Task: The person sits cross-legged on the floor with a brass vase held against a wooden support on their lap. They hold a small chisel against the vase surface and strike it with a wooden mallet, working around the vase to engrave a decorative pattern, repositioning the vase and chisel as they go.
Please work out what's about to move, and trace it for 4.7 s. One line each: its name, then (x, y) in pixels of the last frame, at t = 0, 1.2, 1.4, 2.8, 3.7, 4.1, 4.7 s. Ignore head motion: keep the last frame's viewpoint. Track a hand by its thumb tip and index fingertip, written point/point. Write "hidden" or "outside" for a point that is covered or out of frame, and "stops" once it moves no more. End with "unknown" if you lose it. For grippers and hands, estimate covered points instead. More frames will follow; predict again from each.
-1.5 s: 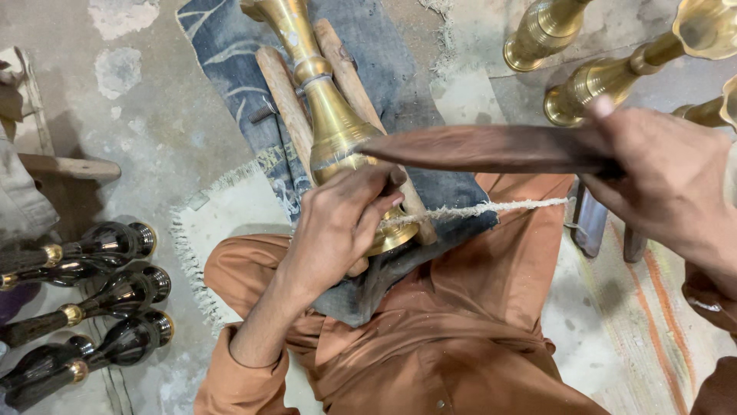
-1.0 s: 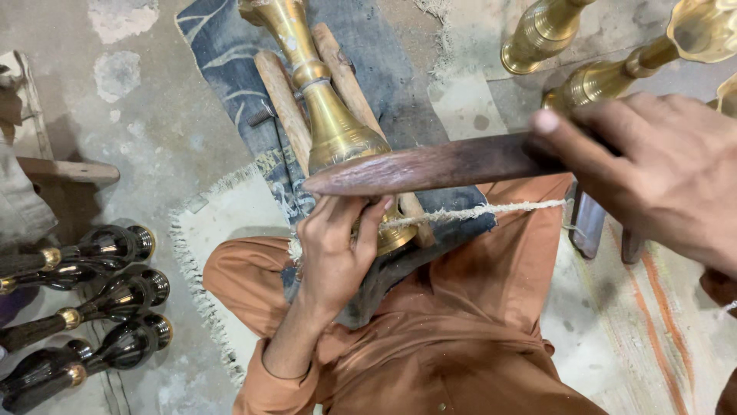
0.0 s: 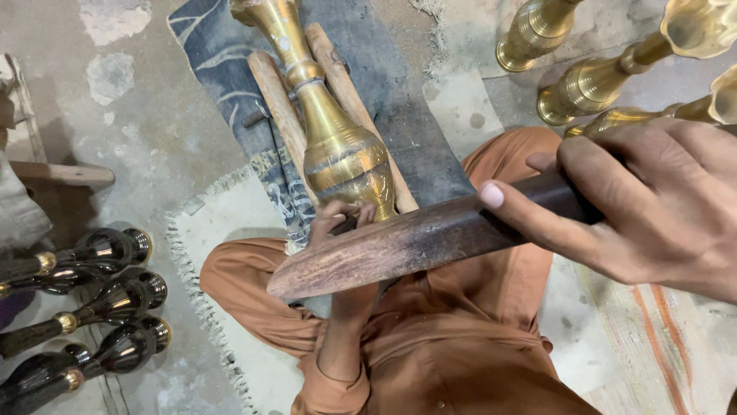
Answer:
dark wooden mallet stick: (443, 234) (460, 166) (476, 170) (535, 174) (491, 190) (538, 186) (522, 179)
small dark metal chisel: (346, 219) hidden hidden (407, 189) (391, 179) (383, 175) (285, 96)
left hand: (376, 219)/(363, 209) (378, 208)/(374, 196) (392, 200)/(385, 189) (405, 210)/(418, 167) (412, 212)/(432, 187) (390, 182)/(400, 159) (320, 90)/(304, 93)
right hand: (560, 178)/(490, 197) (580, 173)/(564, 96) (559, 173)/(571, 106) (526, 208)/(577, 169) (536, 207)/(575, 167) (524, 217)/(557, 175) (502, 227)/(524, 190)

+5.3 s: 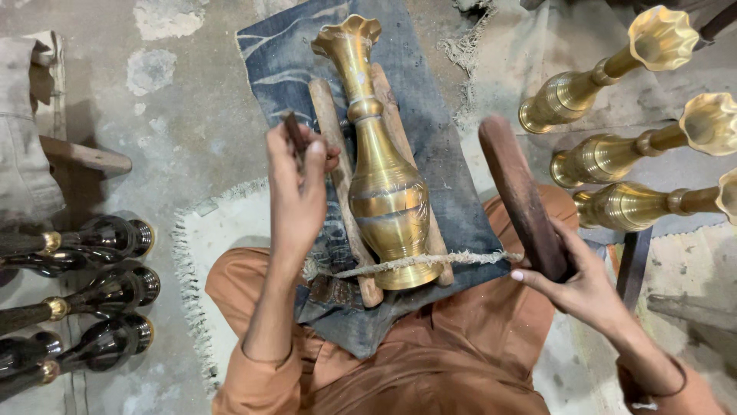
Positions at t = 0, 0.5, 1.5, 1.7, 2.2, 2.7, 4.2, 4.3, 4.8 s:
dark wooden mallet stick: (524, 198) (501, 183) (391, 201) (392, 197) (395, 207) (390, 216) (460, 188) (471, 181) (551, 152)
small dark metal chisel: (298, 141) (353, 214) (357, 243) (357, 241) (360, 246) (367, 255) (349, 236) (335, 235) (406, 173)
left hand: (324, 145)/(314, 135) (376, 219)/(355, 206) (378, 227)/(365, 217) (379, 226)/(361, 212) (380, 232)/(368, 222) (386, 237)/(375, 239) (373, 230)/(356, 221) (364, 229)/(340, 215) (421, 193)/(411, 148)
right hand: (518, 272)/(537, 216) (602, 229)/(576, 156) (574, 182)/(452, 167) (565, 175)/(448, 155) (558, 176)/(447, 175) (553, 181)/(450, 180) (605, 195)/(522, 159) (616, 181)/(552, 143) (608, 213)/(622, 151)

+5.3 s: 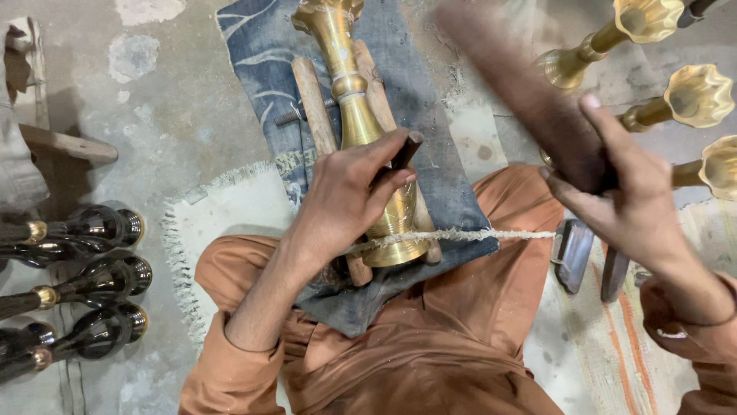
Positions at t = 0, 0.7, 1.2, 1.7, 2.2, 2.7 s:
dark wooden mallet stick: (530, 101) (492, 144) (582, 97) (498, 151) (593, 102) (499, 165)
small dark metal chisel: (401, 158) (409, 159) (414, 165) (416, 170) (416, 177) (413, 183)
left hand: (417, 178)/(411, 138) (420, 182)/(417, 142) (422, 187)/(428, 152) (420, 195)/(433, 154) (418, 200)/(435, 165) (414, 203)/(432, 169)
right hand: (557, 180)/(580, 105) (542, 188)/(559, 121) (538, 189)/(570, 126) (538, 192)/(577, 134) (543, 196)/(581, 148) (542, 204)/(586, 147)

